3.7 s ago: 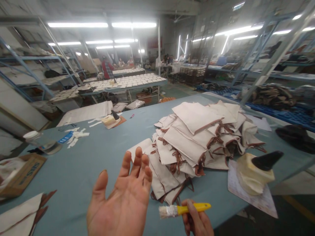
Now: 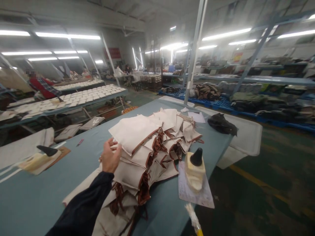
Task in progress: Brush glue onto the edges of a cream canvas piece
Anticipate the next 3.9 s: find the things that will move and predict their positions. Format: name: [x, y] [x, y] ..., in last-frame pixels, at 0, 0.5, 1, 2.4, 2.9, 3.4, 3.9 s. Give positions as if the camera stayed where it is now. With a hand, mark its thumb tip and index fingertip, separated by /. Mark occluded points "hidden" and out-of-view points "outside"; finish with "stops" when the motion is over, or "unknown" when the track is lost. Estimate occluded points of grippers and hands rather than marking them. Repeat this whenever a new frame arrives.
yellow-handled glue brush: hidden hidden [188, 233] outside outside outside outside
cream canvas piece with brown lining: [133, 132] [132, 132] [115, 180] outside hidden hidden outside
left hand: [121, 145]/[112, 139] [114, 129]/[110, 135] [89, 201]/[92, 184] outside unknown

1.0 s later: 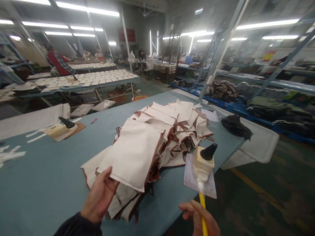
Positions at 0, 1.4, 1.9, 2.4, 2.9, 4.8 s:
yellow-handled glue brush: [203, 206] [93, 234] outside outside outside outside
cream canvas piece with brown lining: [133, 155] outside outside outside outside outside
left hand: [113, 166]/[114, 154] outside outside outside outside outside
right hand: [193, 212]/[189, 201] outside outside outside outside outside

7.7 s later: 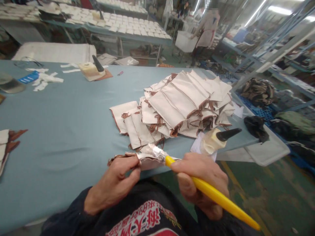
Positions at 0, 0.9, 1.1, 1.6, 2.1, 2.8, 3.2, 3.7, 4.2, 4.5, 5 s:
yellow-handled glue brush: [194, 180] [174, 178] [170, 149] [168, 125] [171, 136] [148, 137] [146, 142] [174, 143] [179, 152] [189, 150] [178, 177]
cream canvas piece with brown lining: [145, 161] [146, 154] [146, 150] [148, 154] [151, 164] [139, 160] [134, 164] [137, 159] [149, 181] [146, 166] [140, 157]
left hand: [141, 166]/[138, 178] [138, 163]/[142, 171] [137, 161]/[143, 168] [141, 153]/[141, 160] [144, 156]/[148, 154] [137, 174]/[143, 184] [129, 167]/[135, 165] [130, 155]/[124, 162] [138, 165]/[139, 169] [136, 167]/[133, 178] [131, 175]/[137, 181]
right hand: [176, 176]/[168, 174] [164, 171]/[158, 178] [173, 140]/[169, 151] [169, 116]/[165, 130] [163, 135]/[159, 140] [145, 139]/[140, 135] [141, 145]/[135, 140] [170, 137]/[160, 143] [169, 145]/[161, 151] [173, 145]/[167, 147] [157, 172]/[154, 182]

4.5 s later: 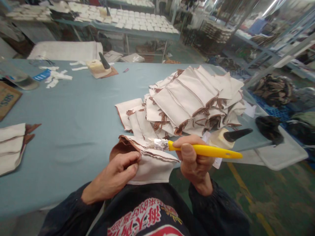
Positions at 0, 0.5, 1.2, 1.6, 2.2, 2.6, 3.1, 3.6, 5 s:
yellow-handled glue brush: [193, 149] [180, 176] [173, 158] [157, 148] [144, 140] [144, 144] [185, 137] [171, 145] [178, 172]
cream canvas piece with brown lining: [149, 163] [142, 154] [143, 156] [149, 164] [134, 156] [139, 157] [152, 151] [150, 153] [145, 150]
left hand: [139, 163]/[135, 174] [133, 171]/[139, 177] [134, 162]/[136, 170] [134, 161]/[133, 166] [133, 169]/[132, 168] [138, 146]/[135, 154] [142, 152]/[139, 150] [142, 162]/[144, 160] [136, 160]/[139, 167]
right hand: [176, 143]/[170, 145] [159, 170]/[155, 180] [163, 154]/[156, 160] unknown

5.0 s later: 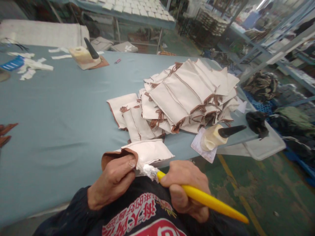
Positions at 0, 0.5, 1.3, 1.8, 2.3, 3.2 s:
yellow-handled glue brush: [187, 189] [166, 132] [172, 135] [196, 152] [184, 179] [198, 188]
cream canvas piece with brown lining: [144, 154] [144, 156] [153, 151] [159, 162] [151, 168] [143, 159]
left hand: [133, 166]/[138, 174] [133, 169]/[135, 181] [153, 152]/[154, 157] [153, 159]/[154, 165] [149, 168]/[152, 175] [136, 171]/[137, 183]
right hand: [167, 187]/[156, 188] [161, 135]/[156, 132] [171, 138]/[165, 135] [183, 146]/[174, 151] [175, 167]/[165, 170] [167, 181]/[163, 186]

